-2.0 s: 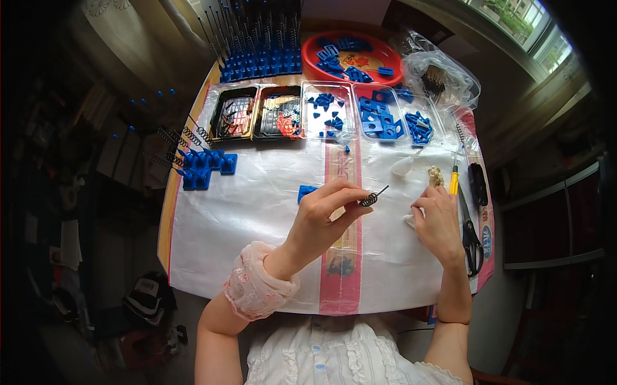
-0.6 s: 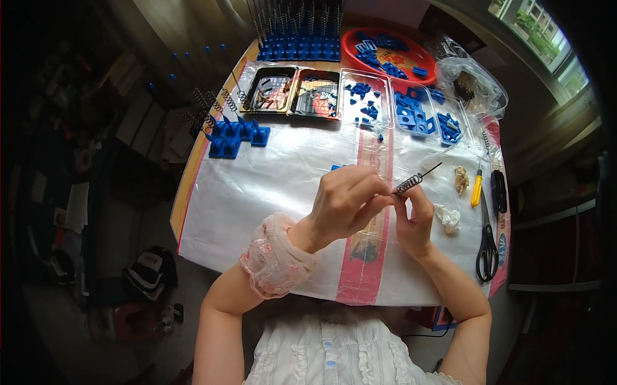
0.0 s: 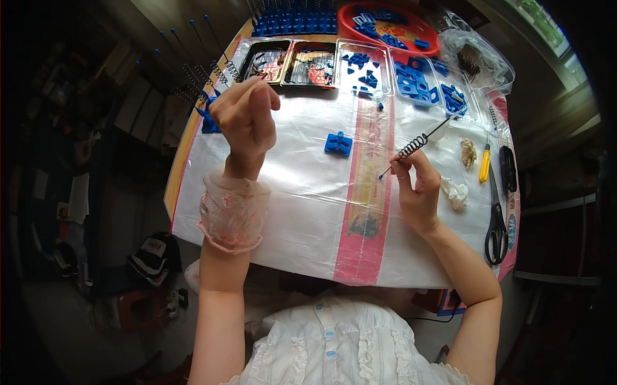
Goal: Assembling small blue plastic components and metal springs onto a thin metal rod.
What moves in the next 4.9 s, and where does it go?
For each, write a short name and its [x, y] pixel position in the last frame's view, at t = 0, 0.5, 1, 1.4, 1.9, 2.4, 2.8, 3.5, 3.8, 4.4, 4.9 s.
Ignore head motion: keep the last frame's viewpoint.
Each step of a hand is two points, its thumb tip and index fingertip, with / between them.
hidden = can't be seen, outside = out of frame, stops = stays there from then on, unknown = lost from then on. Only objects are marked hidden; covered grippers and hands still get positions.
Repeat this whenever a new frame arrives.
left hand: [254, 83]/[268, 106] [141, 90]/[183, 100] [363, 112]/[331, 132] [360, 113]/[331, 132] [353, 109]/[326, 129] [345, 104]/[320, 123] [343, 102]/[319, 123] [332, 91]/[308, 113] [321, 87]/[301, 114] [317, 91]/[303, 120] [372, 136]/[357, 155]

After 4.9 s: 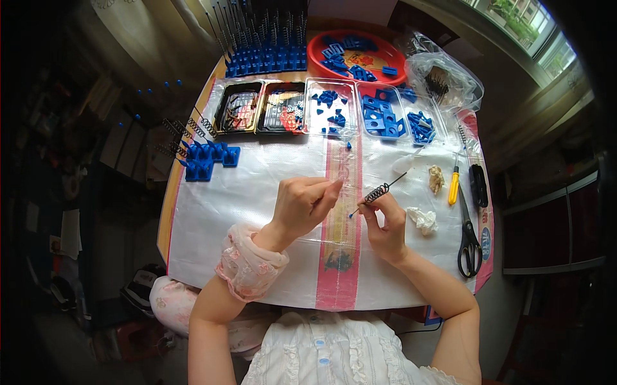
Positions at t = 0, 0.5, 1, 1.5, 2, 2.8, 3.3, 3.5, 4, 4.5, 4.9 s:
thin metal rod with black coil spring: [376, 194] [382, 200] [380, 205] [389, 202] [403, 194] [401, 198] [408, 176] [404, 176] [398, 172] stops
left hand: [339, 182]/[328, 199] [350, 193]/[353, 188] [351, 216]/[355, 208] [352, 220]/[354, 213] [357, 220]/[355, 215] [357, 221]/[357, 216] [359, 217]/[359, 211] [354, 200]/[353, 197] [338, 148]/[339, 146] [342, 151]/[339, 151] [356, 147]/[354, 143]
right hand: [361, 206]/[363, 202] [363, 209]/[364, 207] [363, 211]/[364, 209] [367, 208]/[368, 207] [376, 204]/[378, 204] [374, 208]/[377, 206] [401, 193]/[405, 193] [407, 196]/[410, 195] [408, 194]/[411, 193] [405, 196]/[408, 195] [405, 198]/[408, 197]

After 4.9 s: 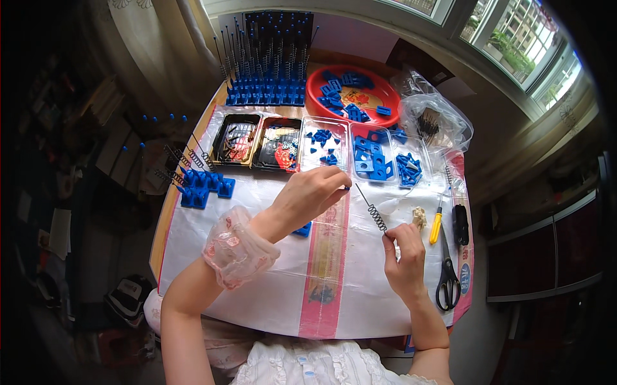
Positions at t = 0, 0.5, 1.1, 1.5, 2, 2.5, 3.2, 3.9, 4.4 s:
thin metal rod with black coil spring: [378, 218] [346, 243] [344, 246] [345, 247] [342, 249] [341, 252] [392, 246] [387, 250] [387, 250]
small blue plastic cone: [344, 187] [307, 219] [303, 226] [304, 227] [312, 236] [319, 243] [431, 225] [419, 236] [419, 237]
left hand: [343, 192]/[342, 187] [298, 215]/[304, 210] [298, 225]/[300, 219] [298, 225]/[301, 221] [311, 238]/[310, 231] [316, 248]/[315, 238] [333, 272]/[338, 264] [331, 276]/[335, 270] [333, 274]/[335, 268]
right hand: [386, 240]/[389, 240] [365, 256]/[367, 257] [365, 259]/[367, 259] [367, 257]/[369, 258] [364, 261]/[366, 262] [362, 262]/[364, 263] [376, 254]/[375, 251] [360, 263]/[360, 259] [360, 263]/[361, 258]

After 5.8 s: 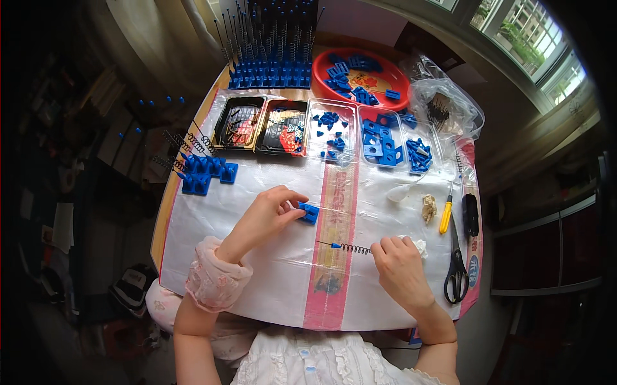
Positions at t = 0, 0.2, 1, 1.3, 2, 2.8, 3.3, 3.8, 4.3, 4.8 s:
white glue bottle with thin nozzle: [397, 193] [397, 193] [397, 193] [397, 193] [403, 208] [392, 217] [400, 212] [397, 218] [393, 223] [390, 225]
left hand: [303, 215]/[310, 201] [308, 217]/[318, 207] [305, 214]/[313, 211] [309, 215]/[313, 210] [309, 229]/[315, 203] [307, 227]/[311, 203] stops
right hand: [387, 259]/[382, 257] [382, 259]/[377, 257] [420, 228]/[425, 217] [402, 208]/[411, 188] [395, 214]/[401, 201] [387, 225]/[388, 214] [402, 217]/[398, 207] [401, 218]/[402, 213] [393, 221]/[395, 221] [388, 225]/[392, 223]

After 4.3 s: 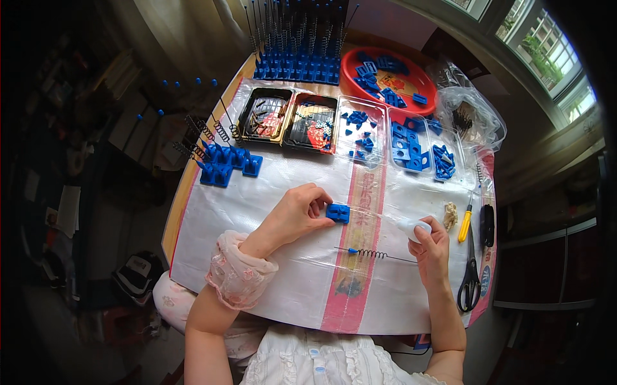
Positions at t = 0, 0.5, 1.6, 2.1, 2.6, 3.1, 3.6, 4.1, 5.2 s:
white glue bottle with thin nozzle: [417, 229] [415, 231] [416, 233] [416, 233] [416, 233] [415, 232] [415, 231] [415, 232] [453, 208]
right hand: [417, 227]/[418, 227] [413, 231]/[416, 229] [413, 234]/[418, 231] [411, 236]/[418, 231] [411, 235]/[419, 231] [411, 234]/[418, 231] [410, 234]/[417, 230] [409, 233]/[416, 230] [450, 209]/[450, 196]

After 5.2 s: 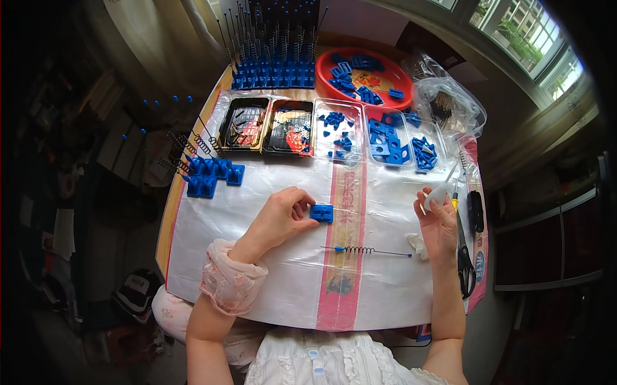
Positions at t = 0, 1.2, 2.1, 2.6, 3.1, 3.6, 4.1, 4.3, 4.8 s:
thin metal rod with black coil spring: [365, 251] [367, 251] [369, 256] [390, 236] [395, 229] [396, 223] [397, 225] [396, 222] [376, 183]
small blue plastic cone: [339, 249] [339, 250] [335, 255] [352, 248] [358, 241] [358, 240] [359, 240] [360, 238] [343, 207]
white glue bottle with thin nozzle: [437, 197] [406, 200] [403, 200] [403, 201] [403, 201] [403, 201] [403, 201] [403, 201] hidden
left hand: [315, 223]/[313, 205] [332, 252]/[333, 247] [327, 256]/[330, 251] [347, 250]/[350, 247] [351, 244]/[356, 240] [351, 242]/[357, 238] [352, 241]/[359, 237] [350, 241]/[357, 233] [312, 215]/[312, 196]
right hand: [434, 198]/[433, 185] [400, 205]/[408, 199] [401, 208]/[410, 193] [423, 238]/[422, 226] [363, 245]/[358, 234] [365, 240]/[365, 223] [366, 242]/[366, 227] [366, 239]/[367, 225] [349, 203]/[345, 194]

